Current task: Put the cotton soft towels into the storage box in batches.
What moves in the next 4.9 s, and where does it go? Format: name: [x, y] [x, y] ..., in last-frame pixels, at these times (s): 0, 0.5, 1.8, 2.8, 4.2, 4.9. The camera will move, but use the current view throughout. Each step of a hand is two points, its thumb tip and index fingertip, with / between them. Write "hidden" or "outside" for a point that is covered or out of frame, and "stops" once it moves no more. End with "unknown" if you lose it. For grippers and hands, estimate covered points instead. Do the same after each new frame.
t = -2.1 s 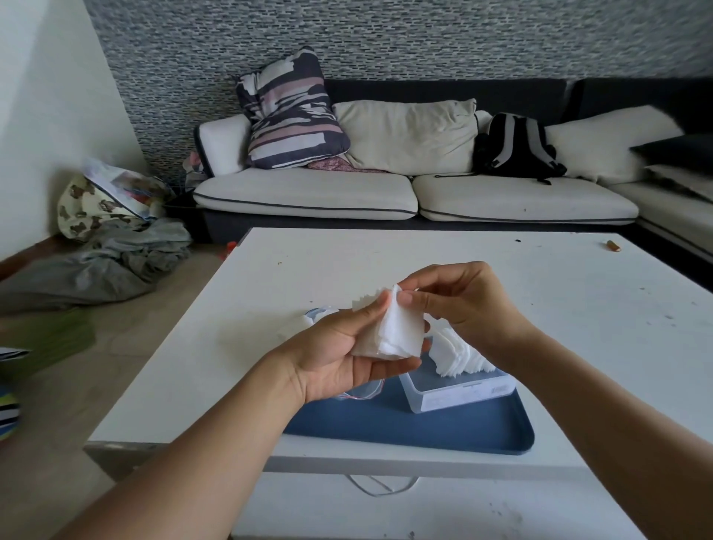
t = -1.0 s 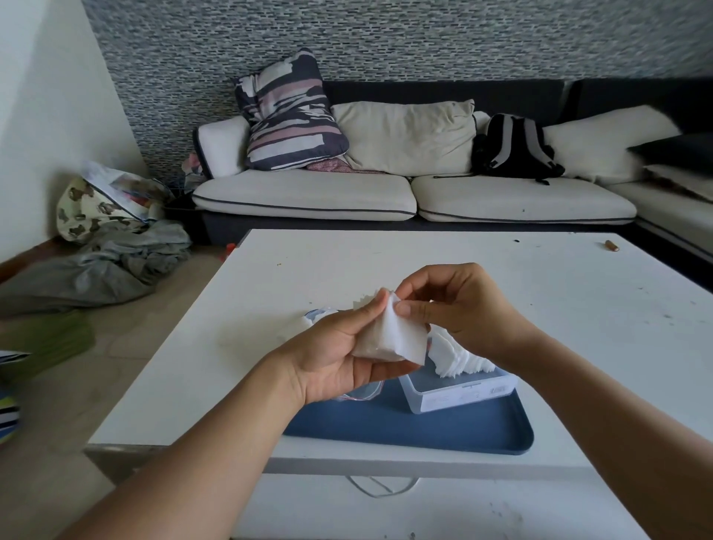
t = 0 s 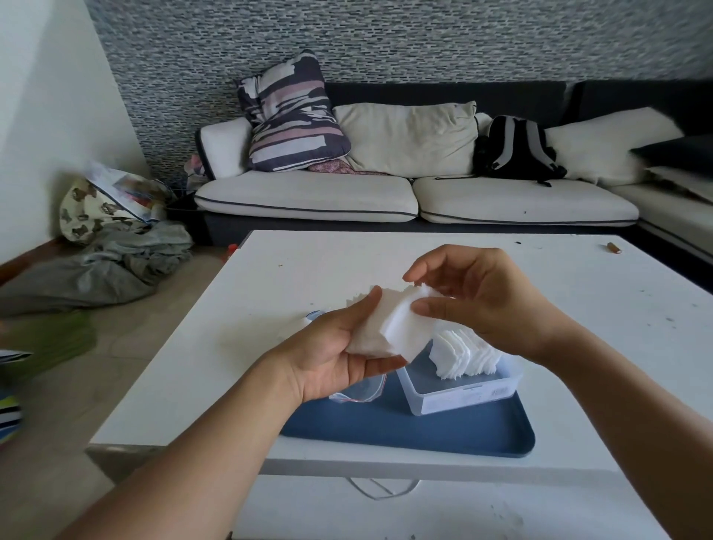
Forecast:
stack of white cotton towels: [392, 325] [383, 324] [401, 340] [435, 313] [434, 356] [431, 345]
left hand: [378, 290]/[410, 307] [375, 290]/[408, 311] [401, 348]/[431, 337] [396, 283]/[395, 300] [441, 388]/[421, 359] [444, 370]/[427, 332]
right hand: [416, 309]/[410, 284] [449, 275]/[440, 248] [390, 304]/[379, 278] [428, 299]/[435, 302] [430, 331]/[438, 321] [428, 317]/[431, 328]

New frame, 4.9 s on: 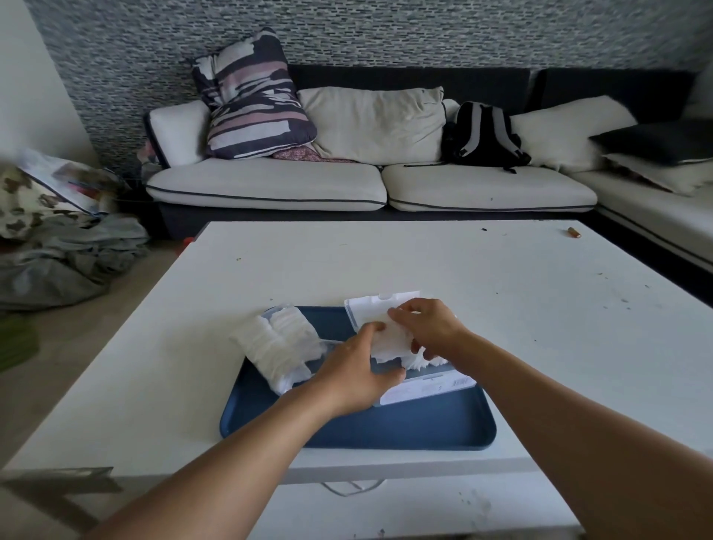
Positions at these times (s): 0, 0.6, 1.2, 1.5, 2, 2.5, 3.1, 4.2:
white plastic storage box: [419, 376] [414, 374] [412, 368] [410, 374] [406, 381] [395, 379] stops
stack of white cotton towels: [393, 338] [396, 346] [389, 346] [381, 344] [379, 349] [380, 347] [380, 347] hidden
stack of white cotton towels: hidden hidden hidden hidden hidden hidden [282, 374] [353, 316]
left hand: [404, 365]/[387, 325] [393, 396]/[383, 347] [390, 395]/[369, 394] [390, 401]/[367, 397] [370, 373]/[367, 369] [260, 327]/[246, 312] [274, 350]/[272, 344] [319, 270]/[352, 285]
right hand: [388, 309]/[393, 320] [389, 344]/[400, 324] [384, 340]/[407, 323] [386, 345]/[399, 352] [393, 342]/[386, 351] [305, 379]/[297, 346] [285, 385]/[283, 365] [364, 320]/[333, 299]

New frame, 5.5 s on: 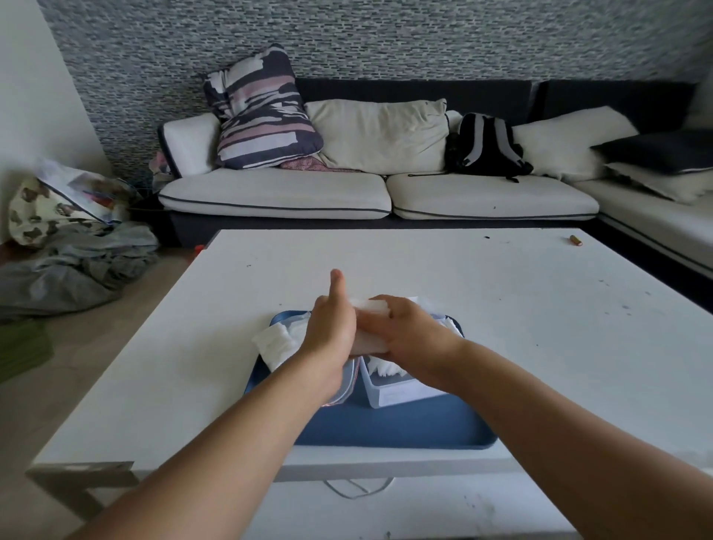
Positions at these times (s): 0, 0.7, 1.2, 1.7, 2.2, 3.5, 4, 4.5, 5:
white plastic storage box: [405, 383] [410, 381] [409, 385] [408, 376] [410, 374] [422, 386] [415, 388] [414, 388] [398, 388]
stack of white cotton towels: [369, 325] [372, 330] [378, 359] [363, 362] [364, 362] [379, 356] [375, 363] [375, 362] [364, 368]
left hand: [335, 269]/[350, 299] [378, 391]/[369, 393] [387, 419]/[389, 402] [390, 426]/[374, 420] [388, 423]/[381, 417] [404, 385]/[375, 345] [396, 382]/[382, 334] [397, 381]/[379, 337] [334, 303]/[335, 287]
right hand: [343, 313]/[346, 334] [365, 324]/[368, 325] [372, 356]/[381, 362] [373, 365]/[380, 367] [380, 376]/[383, 379] [406, 344]/[420, 314] [391, 367]/[380, 327] [397, 366]/[395, 326] [367, 326]/[361, 334]

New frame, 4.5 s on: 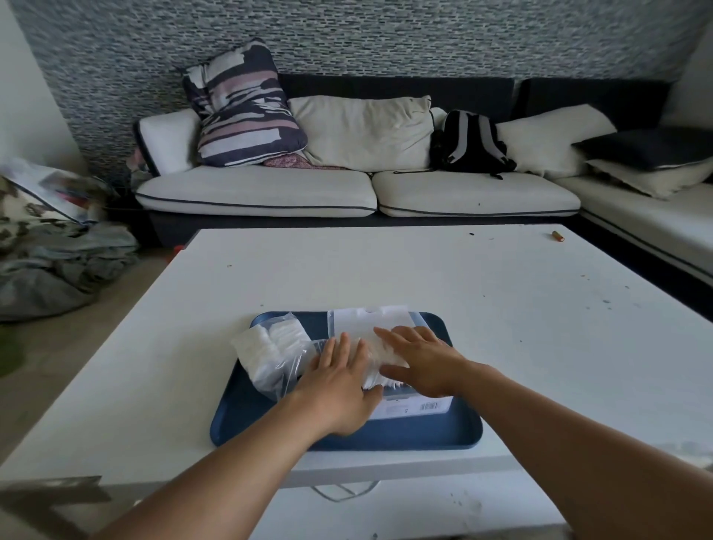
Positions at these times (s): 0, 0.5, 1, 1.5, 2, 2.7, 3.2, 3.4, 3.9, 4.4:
white plastic storage box: [397, 390] [377, 391] stops
clear plastic bag of cotton towels: [275, 355] [275, 355] [267, 357] [267, 361] [275, 359] [290, 362] [271, 365] stops
stack of white cotton towels: hidden hidden hidden [275, 360] [284, 361] [351, 351] [335, 303] [333, 305] [325, 313] [341, 318]
left hand: [380, 383]/[362, 338] [312, 304]/[314, 288] [247, 329]/[247, 343] [252, 346]/[250, 360] [240, 343]/[247, 340] [245, 330]/[242, 357] [288, 258]/[332, 269] [301, 257]/[329, 272] [309, 290]/[326, 289] [327, 289]/[343, 300]
right hand: [380, 366]/[378, 325] [347, 327]/[341, 335] [307, 377]/[289, 347] [305, 365]/[293, 368] [292, 385]/[290, 364] [359, 351]/[360, 353] [337, 305]/[310, 290] [329, 309]/[312, 289] [329, 299]/[313, 275] [321, 318]/[336, 320]

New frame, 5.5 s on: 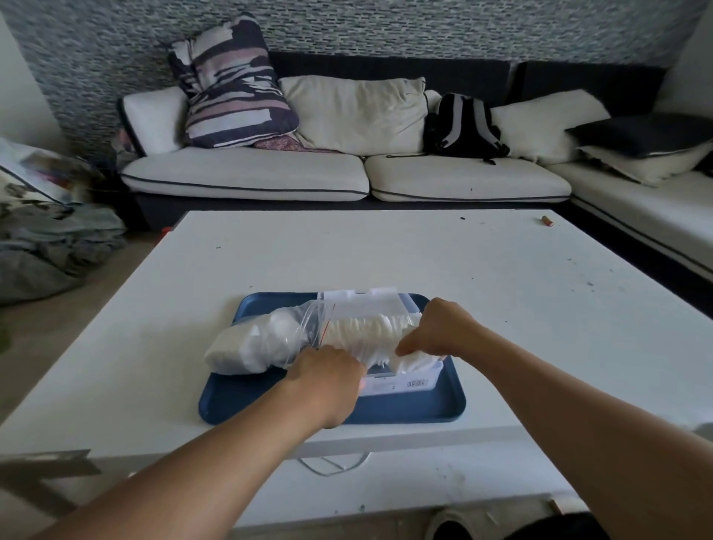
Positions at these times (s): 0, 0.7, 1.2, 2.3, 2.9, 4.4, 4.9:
clear plastic bag of cotton towels: [267, 341] [267, 341] [267, 341] [277, 345] [260, 364] [261, 347] [157, 336]
stack of white cotton towels: hidden hidden hidden hidden [271, 377] [325, 300] [324, 313]
left hand: [346, 377]/[346, 382] [329, 380]/[351, 384] [338, 382]/[348, 387] [257, 370]/[248, 347] [221, 378]/[235, 355] [238, 323]/[224, 288] [335, 280]/[358, 295]
right hand: [396, 350]/[424, 338] [423, 348]/[429, 332] [393, 377]/[392, 363] [311, 353]/[287, 348] [275, 363]/[256, 352] [325, 331]/[317, 283] [348, 316]/[304, 273]

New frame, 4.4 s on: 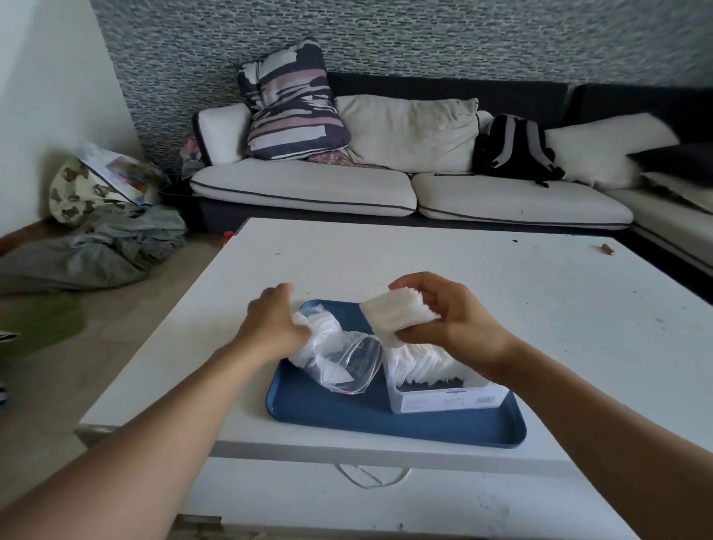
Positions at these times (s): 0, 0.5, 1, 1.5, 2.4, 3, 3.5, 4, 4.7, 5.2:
clear plastic bag of cotton towels: [332, 352] [321, 334] stops
stack of white cotton towels: [399, 313] [403, 325] [410, 304] [412, 301] [409, 302] [401, 305] [383, 305] [380, 297] [387, 307] [387, 306]
left hand: [306, 327]/[294, 294] [420, 296]/[435, 312] [419, 275]/[441, 298] [410, 289]/[427, 288] [400, 273]/[431, 297] [416, 289]/[428, 302] [402, 287]/[422, 294] [383, 277]/[415, 290] [404, 278]/[432, 288] [402, 285]/[431, 298]
right hand: [398, 343]/[392, 296] [426, 331]/[384, 286] [382, 339]/[390, 288] [389, 347]/[388, 278] [392, 336]/[386, 290] [387, 347]/[386, 296] [416, 292]/[387, 271] [425, 263]/[421, 262] [412, 288]/[404, 289] [378, 328]/[383, 296]

